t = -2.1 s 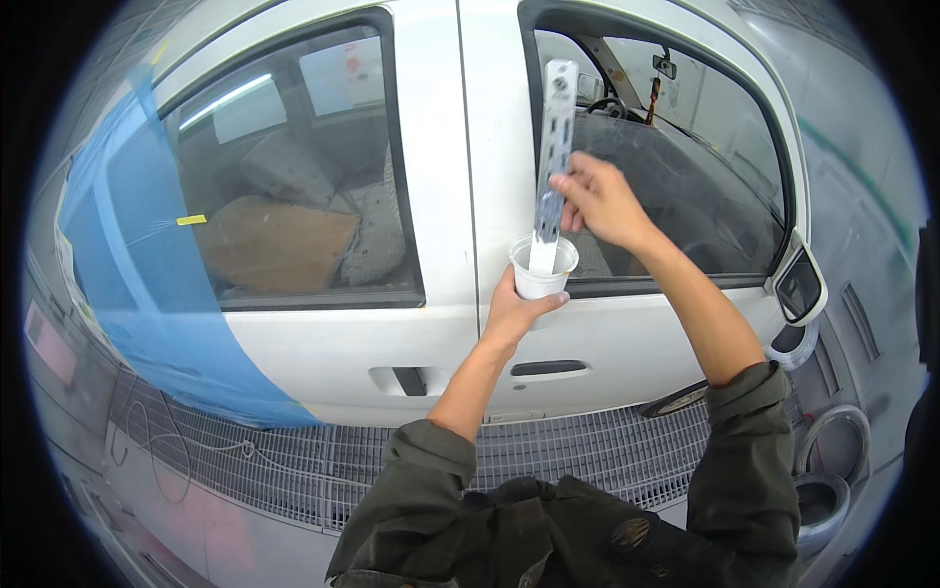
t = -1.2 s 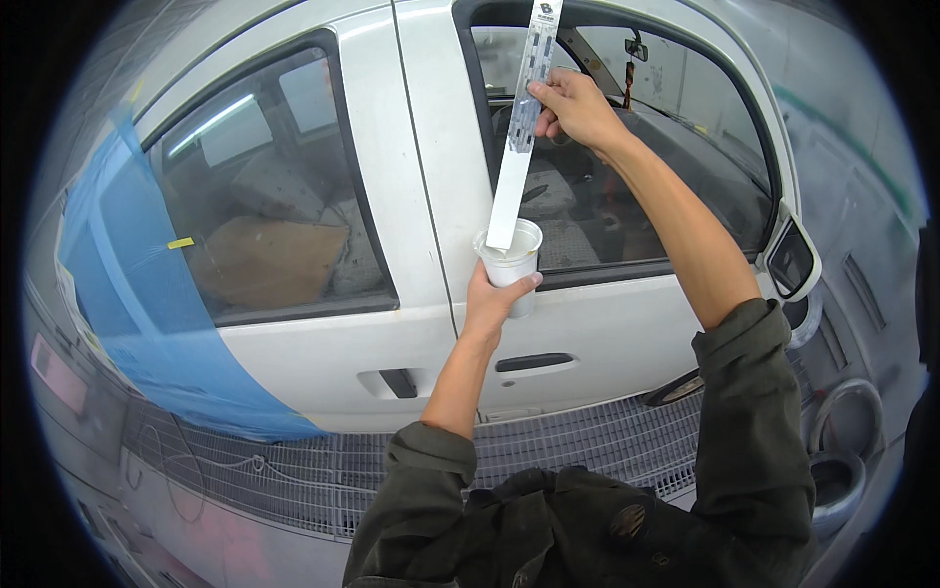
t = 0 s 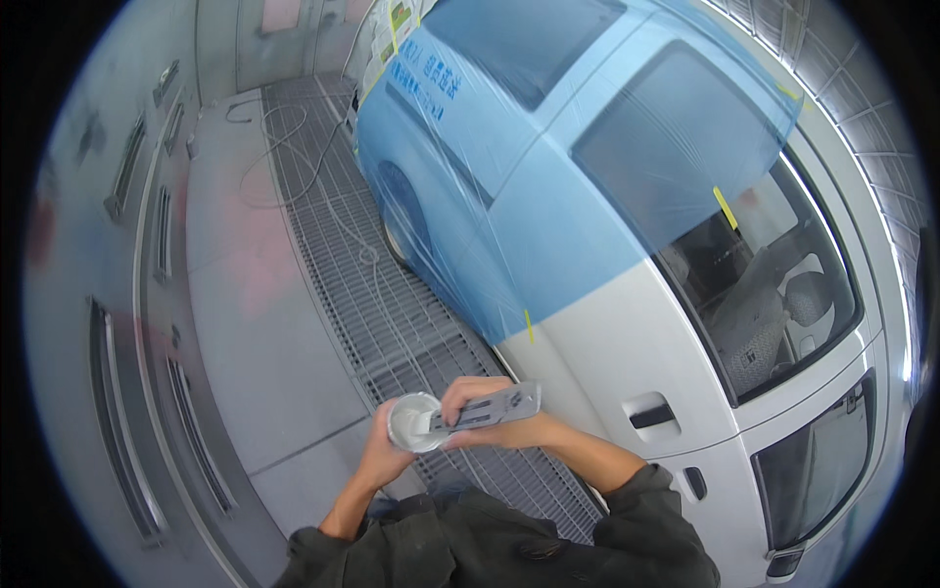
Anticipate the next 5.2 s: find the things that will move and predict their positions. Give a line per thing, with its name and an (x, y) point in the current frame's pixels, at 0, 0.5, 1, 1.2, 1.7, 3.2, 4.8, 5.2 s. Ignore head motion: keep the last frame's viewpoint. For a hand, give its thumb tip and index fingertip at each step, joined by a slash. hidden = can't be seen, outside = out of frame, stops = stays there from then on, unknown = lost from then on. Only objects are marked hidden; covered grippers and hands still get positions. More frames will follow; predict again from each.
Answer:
white plastic paint cup: (417, 422) (279, 267) (273, 136) (280, 104) (320, 47) (377, 10) stops
slotted metal stirring stick: (473, 413) (285, 207) (283, 81) (297, 65) (334, 16) outside stops
left hand: (426, 449)/(407, 403) (288, 279)/(272, 256) (275, 145)/(268, 133) (277, 113)/(275, 103) (314, 53)/(319, 48) (368, 11)/(382, 12) (374, 12)/(384, 12) (377, 13)/(387, 13)
right hand: (450, 430)/(445, 416) (275, 222)/(268, 217) (274, 89)/(272, 88) (286, 74)/(287, 76) (328, 21)/(329, 23) outside stops

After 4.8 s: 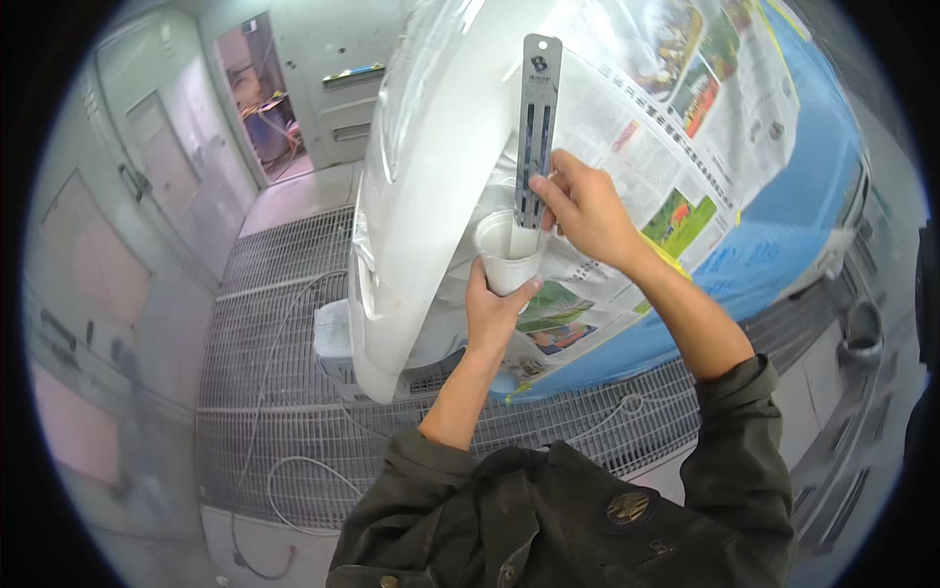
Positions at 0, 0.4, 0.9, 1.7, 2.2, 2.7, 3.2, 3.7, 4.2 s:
white plastic paint cup: (510, 254) (514, 249) (507, 270) (532, 302) (513, 342) (507, 456) (653, 543) (798, 489) (848, 419)
slotted metal stirring stick: (535, 154) (550, 157) (554, 130) (597, 140) (542, 226) (569, 437) (787, 533) (879, 458) (885, 398)
left hand: (541, 282)/(506, 252) (544, 275)/(498, 245) (537, 296)/(500, 266) (546, 337)/(535, 292) (520, 386)/(514, 334) (508, 494)/(521, 445) (631, 580)/(657, 531) (790, 521)/(797, 483) (845, 439)/(845, 419)
right hand: (534, 180)/(553, 190) (548, 169)/(561, 180) (575, 90)/(571, 104) (623, 83)/(626, 105) (527, 268)/(543, 263) (547, 471)/(568, 469) (814, 528)/(801, 525) (888, 455)/(881, 458) (884, 400)/(881, 408)

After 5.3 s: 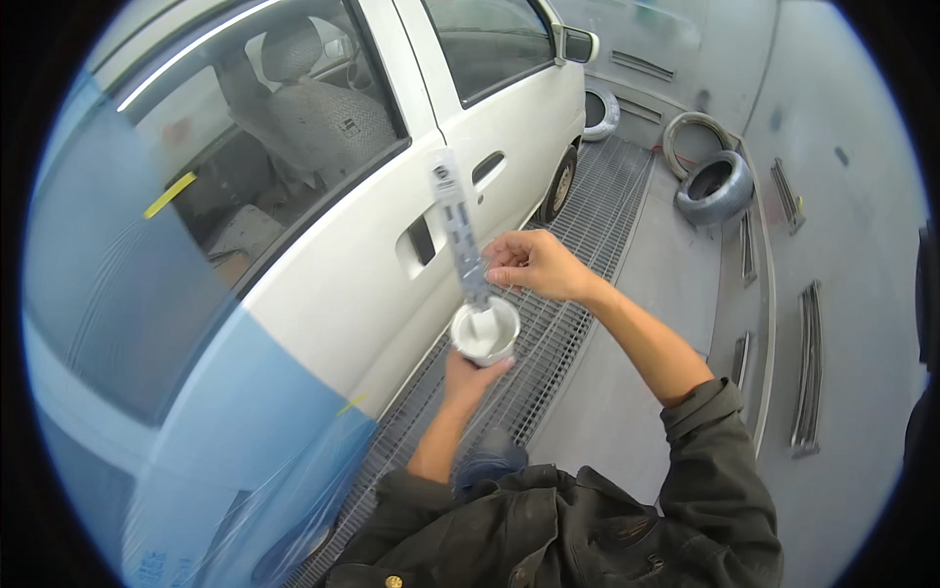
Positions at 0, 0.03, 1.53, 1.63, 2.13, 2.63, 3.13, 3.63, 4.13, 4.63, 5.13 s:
white plastic paint cup: (485, 332) (479, 321) (481, 354) (483, 362) (482, 387) (470, 390) (467, 395) (465, 394) (465, 395) stops
slotted metal stirring stick: (464, 250) (456, 242) (409, 376) (422, 379) (435, 407) (430, 420) (423, 420) (419, 418) (419, 419) (418, 420) (415, 425)
left hand: (513, 361)/(490, 319) (507, 350)/(483, 310) (485, 337)/(454, 346) (487, 348)/(458, 357) (490, 376)/(469, 388) (488, 376)/(470, 389) (484, 383)/(466, 393) (479, 380)/(461, 393) (480, 381)/(461, 393) (478, 382)/(462, 392) (474, 387)/(459, 397)
right hand: (490, 267)/(496, 267) (494, 253)/(503, 255) (558, 212)/(557, 222) (546, 235)/(543, 246) (547, 239)/(539, 267) (451, 203)/(439, 186) (457, 207)/(444, 194) (450, 194)/(441, 184) (453, 201)/(447, 193) (448, 190)/(439, 180) (456, 195)/(446, 188)

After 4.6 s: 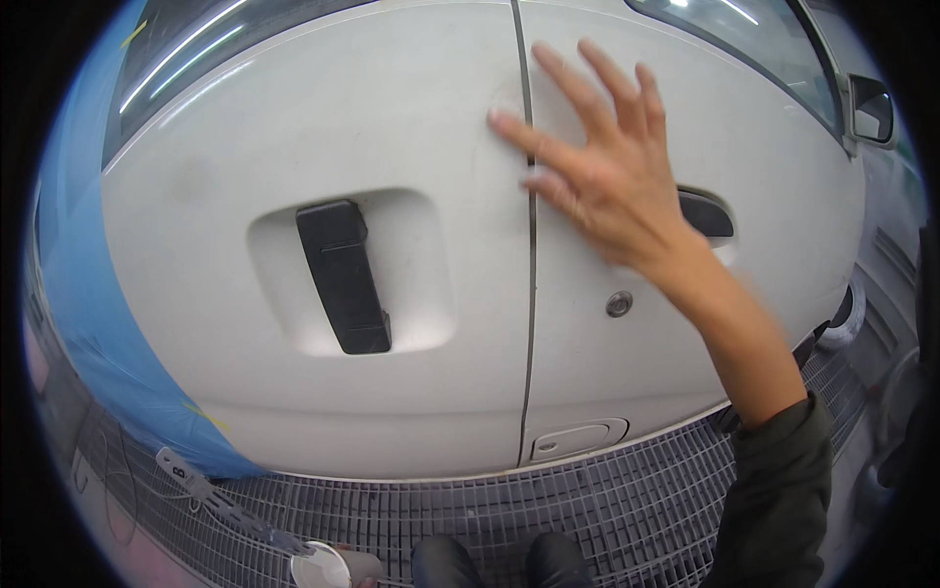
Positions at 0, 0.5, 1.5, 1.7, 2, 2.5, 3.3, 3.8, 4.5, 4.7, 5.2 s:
white plastic paint cup: (332, 567) (327, 567) (314, 561) (307, 574) (305, 584) (307, 576) (305, 578) (424, 511) (557, 341) (553, 332) (545, 324)
slotted metal stirring stick: (235, 513) (232, 512) (214, 508) (217, 524) (219, 529) (214, 527) (227, 525) (375, 376) (601, 172) (582, 181) (583, 146)
left hand: (368, 577)/(341, 559) (362, 573)/(339, 558) (347, 573)/(317, 555) outside/(314, 569) outside/(311, 578) outside/(315, 573) (349, 586)/(316, 563) (462, 549)/(421, 492) (592, 384)/(555, 330) (589, 372)/(550, 321) (586, 366)/(546, 312)
right hand: (526, 200)/(502, 149) (544, 230)/(517, 188) (413, 396)/(328, 327) (497, 522)/(471, 480) (557, 578)/(570, 567) (369, 176)/(322, 70) (507, 542)/(495, 520) (582, 476)/(563, 463) (610, 155)/(609, 156) (593, 158)/(595, 152) (596, 103)/(597, 105)

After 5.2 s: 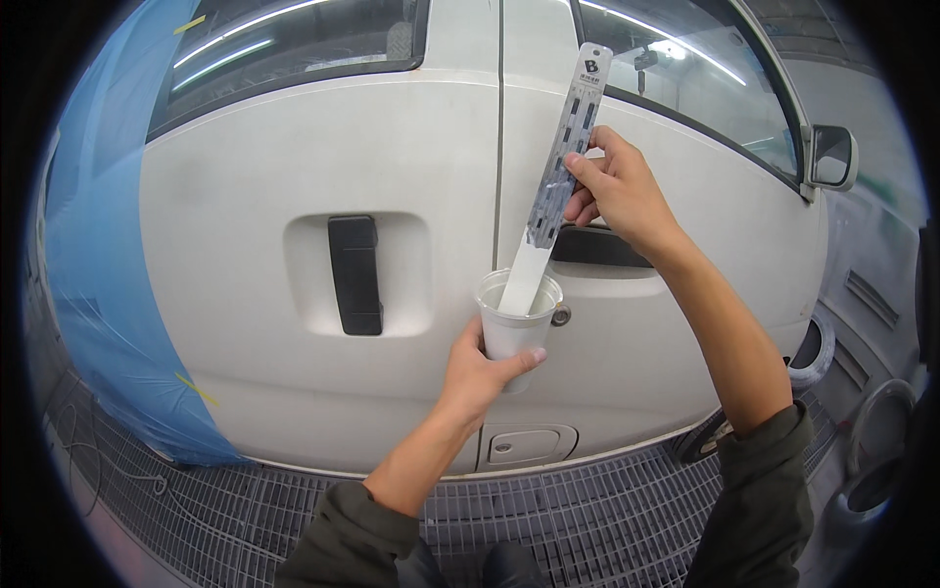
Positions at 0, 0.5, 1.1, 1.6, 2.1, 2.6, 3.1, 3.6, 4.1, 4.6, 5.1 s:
white plastic paint cup: (515, 323) (530, 402) (602, 503) (565, 488) (555, 479) (562, 467) (529, 378) (521, 333) (517, 340) (515, 332) (522, 347)
slotted metal stirring stick: (554, 191) (592, 285) (645, 413) (612, 376) (596, 398) (608, 382) (568, 257) (550, 224) (551, 172) (551, 196) (571, 204)
left hand: (545, 355)/(517, 316) (544, 438)/(519, 385) (608, 541)/(604, 480) (572, 525)/(584, 489) (570, 515)/(561, 472) (571, 505)/(549, 461) (552, 415)/(522, 374) (550, 365)/(518, 336) (547, 370)/(519, 342) (537, 369)/(517, 344) (546, 381)/(513, 350)
right hand: (566, 162)/(568, 162) (597, 295)/(592, 284) (649, 418)/(647, 403) (618, 399)/(629, 382) (605, 408)/(612, 384) (611, 386)/(613, 371) (580, 240)/(587, 231) (560, 207)/(567, 199) (574, 113)/(571, 118) (565, 159)/(569, 158) (571, 205)/(582, 210)

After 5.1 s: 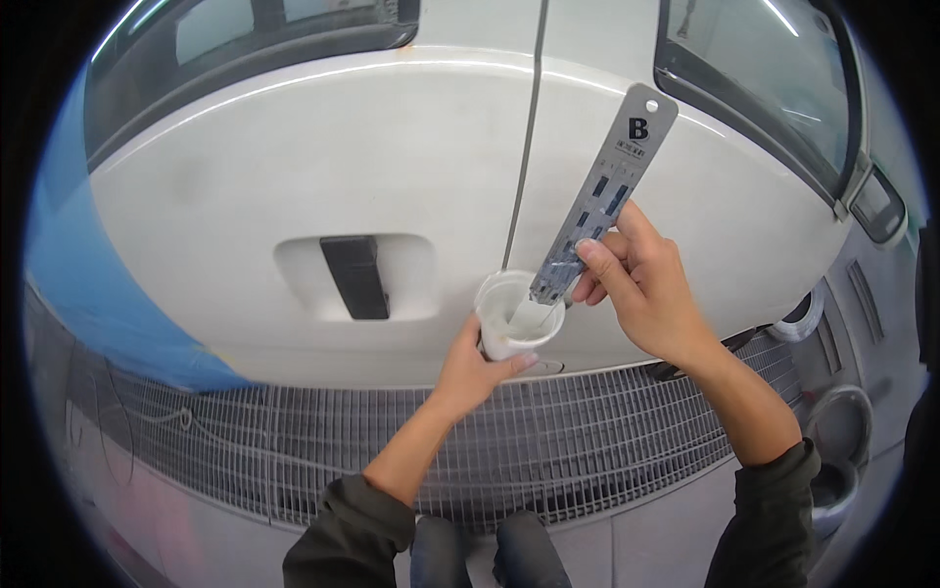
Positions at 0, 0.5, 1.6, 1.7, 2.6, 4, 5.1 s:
white plastic paint cup: (515, 318) (517, 306) (519, 298) (520, 297) (521, 298) (516, 299) (519, 306)
slotted metal stirring stick: (586, 228) (582, 203) (580, 184) (569, 179) (534, 217) (572, 141) (591, 158)
left hand: (533, 361)/(507, 314) (542, 345)/(504, 297) (549, 338)/(510, 295) (549, 339)/(511, 294) (553, 336)/(516, 296) (544, 338)/(511, 296) (544, 353)/(511, 308)
right hand: (586, 236)/(598, 234) (582, 213)/(594, 214) (615, 126)/(610, 120) (613, 109)/(607, 104) (615, 85)/(596, 78) (595, 106)/(598, 105) (623, 126)/(613, 117)

